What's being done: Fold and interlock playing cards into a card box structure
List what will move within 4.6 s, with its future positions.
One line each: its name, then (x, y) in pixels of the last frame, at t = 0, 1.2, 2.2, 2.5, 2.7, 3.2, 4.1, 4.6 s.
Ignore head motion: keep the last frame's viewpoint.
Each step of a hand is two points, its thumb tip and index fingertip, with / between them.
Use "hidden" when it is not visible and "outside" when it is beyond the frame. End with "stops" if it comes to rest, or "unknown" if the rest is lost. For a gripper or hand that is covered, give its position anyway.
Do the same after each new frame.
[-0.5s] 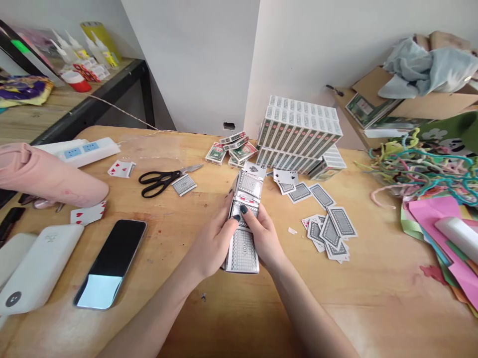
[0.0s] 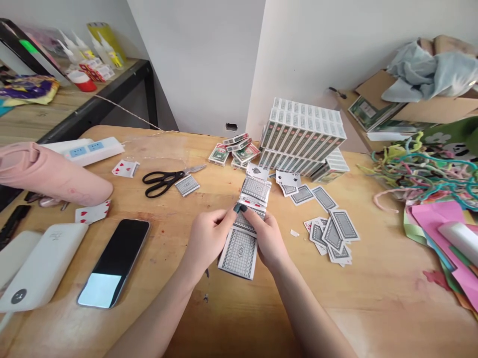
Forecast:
box structure made of playing cards: (245, 228) (252, 252) (267, 256) (271, 259) (272, 265) (272, 277) stops
left hand: (238, 210)/(231, 230) (244, 201)/(240, 199) (236, 199)/(247, 203) (237, 208)/(244, 214) (240, 214)/(246, 222) (234, 236)/(237, 233) (233, 219)/(241, 231) (237, 218)/(239, 228)
right hand: (244, 207)/(241, 214) (260, 208)/(253, 202) (250, 220)/(247, 212) (249, 231)/(245, 217) (252, 235)/(245, 223) (251, 252)/(233, 235) (254, 236)/(239, 225) (256, 231)/(245, 224)

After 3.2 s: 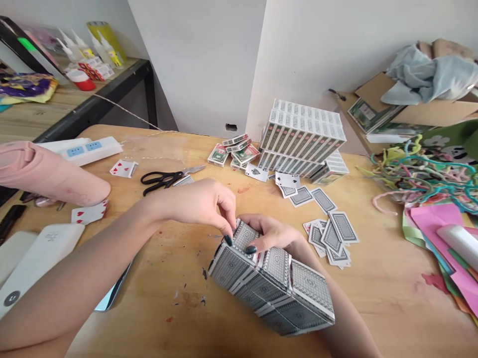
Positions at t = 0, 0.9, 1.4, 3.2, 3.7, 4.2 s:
box structure made of playing cards: (270, 280) (269, 280) (270, 278) (272, 292) (265, 253) (238, 219)
left hand: (232, 238)/(235, 235) (232, 221)/(239, 233) (235, 220)/(237, 230) (223, 224)/(224, 239) (228, 209)/(238, 197) (206, 212)/(213, 195)
right hand: (249, 255)/(231, 237) (253, 238)/(237, 227) (254, 233)/(243, 226) (248, 232)/(242, 238) (266, 211)/(250, 206) (267, 208)/(255, 204)

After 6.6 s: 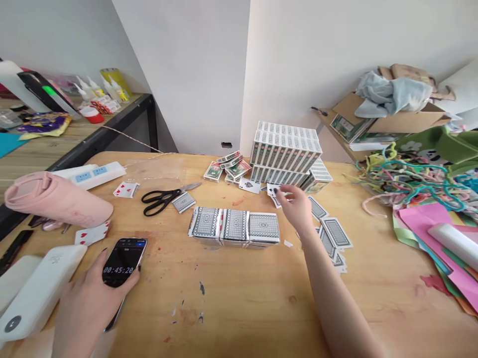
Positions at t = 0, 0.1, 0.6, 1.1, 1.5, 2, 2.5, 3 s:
two of spades playing card: (276, 190) (279, 191) (279, 190) (282, 190) (286, 181) stops
left hand: (139, 263)/(114, 252) (137, 265)/(106, 253) (125, 237)/(120, 245) (126, 240)/(121, 242) (124, 246)/(120, 242) (128, 250)/(121, 242) (121, 246)/(119, 242) (120, 246)/(118, 243)
right hand: (277, 195)/(278, 193) (283, 195)/(288, 191) (283, 198)/(287, 195) (291, 195)/(291, 194) (298, 184)/(300, 182) (299, 183)/(302, 182) stops

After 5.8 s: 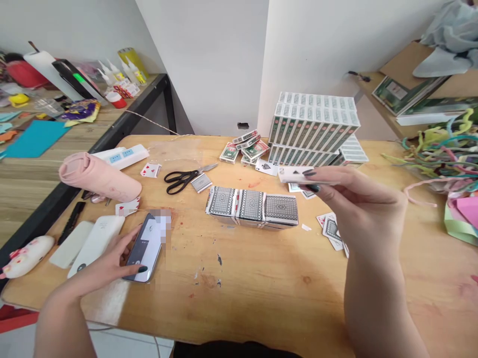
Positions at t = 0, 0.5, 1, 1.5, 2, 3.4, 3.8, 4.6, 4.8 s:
two of spades playing card: (297, 175) (297, 176) (294, 182) (298, 187) (301, 200) (304, 199) stops
left hand: (144, 261)/(140, 227) (149, 228)/(145, 219) (152, 241)/(148, 214) (151, 228)/(151, 213) (150, 227)/(150, 212) unknown
right hand: (314, 185)/(312, 180) (326, 187)/(311, 177) (310, 185)/(303, 182) (306, 190)/(325, 173) (323, 181)/(325, 178) (325, 181)/(331, 173) (327, 179)/(331, 173) (329, 179)/(331, 175) (331, 178)/(334, 172)

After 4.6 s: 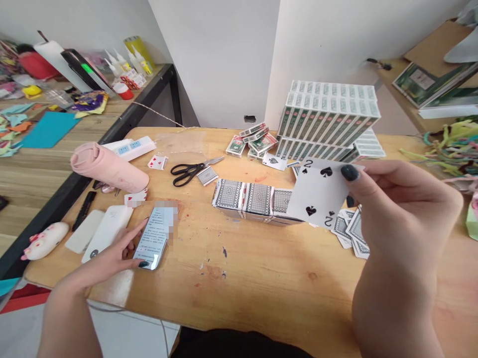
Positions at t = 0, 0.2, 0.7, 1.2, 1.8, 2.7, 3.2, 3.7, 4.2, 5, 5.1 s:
two of spades playing card: (318, 193) (320, 192) (317, 192) (317, 194) (315, 194) (297, 173) (304, 171) (305, 170) (302, 167) (299, 160) (300, 159)
left hand: (148, 255)/(145, 222) (147, 258)/(146, 222) (148, 257)/(145, 222) (145, 255)/(145, 223) (144, 256)/(143, 224) (141, 257)/(143, 236) (140, 257)/(142, 235) (142, 252)/(143, 236) (142, 248)/(141, 236) (150, 236)/(145, 232) (150, 236)/(145, 232)
right hand: (346, 173)/(349, 168) (349, 172)/(353, 165) (345, 173)/(348, 168) (342, 173)/(345, 169) (341, 174)/(344, 166) (314, 190)/(321, 176) (318, 188)/(326, 170) (318, 189)/(328, 167) (317, 191)/(326, 171) (318, 187)/(317, 183) (319, 186)/(318, 183)

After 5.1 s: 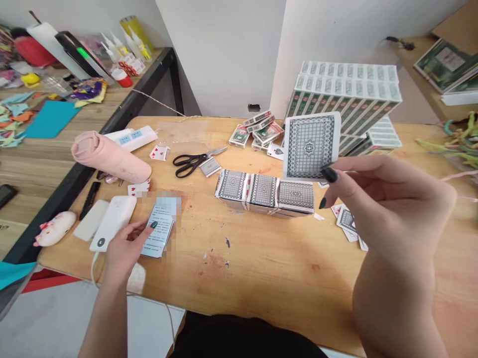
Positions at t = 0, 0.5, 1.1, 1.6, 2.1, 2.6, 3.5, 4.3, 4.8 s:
two of spades playing card: (311, 146) (308, 148) (308, 148) (308, 148) (307, 149) (306, 150) (280, 166) (302, 187) (302, 187)
left hand: (154, 226)/(149, 222) (161, 237)/(151, 220) (148, 247)/(147, 226) (152, 242)/(148, 223) (155, 246)/(147, 224) (166, 249)/(144, 219) (259, 187)/(262, 155) (279, 210)/(281, 183) (280, 210)/(278, 182)
right hand: (331, 176)/(331, 172) (329, 177)/(328, 173) (329, 176)/(327, 176) (331, 176)/(330, 174) (329, 176)/(327, 174) (328, 176)/(325, 174) (294, 186)/(292, 182) (303, 198)/(301, 186) (305, 199)/(300, 191)

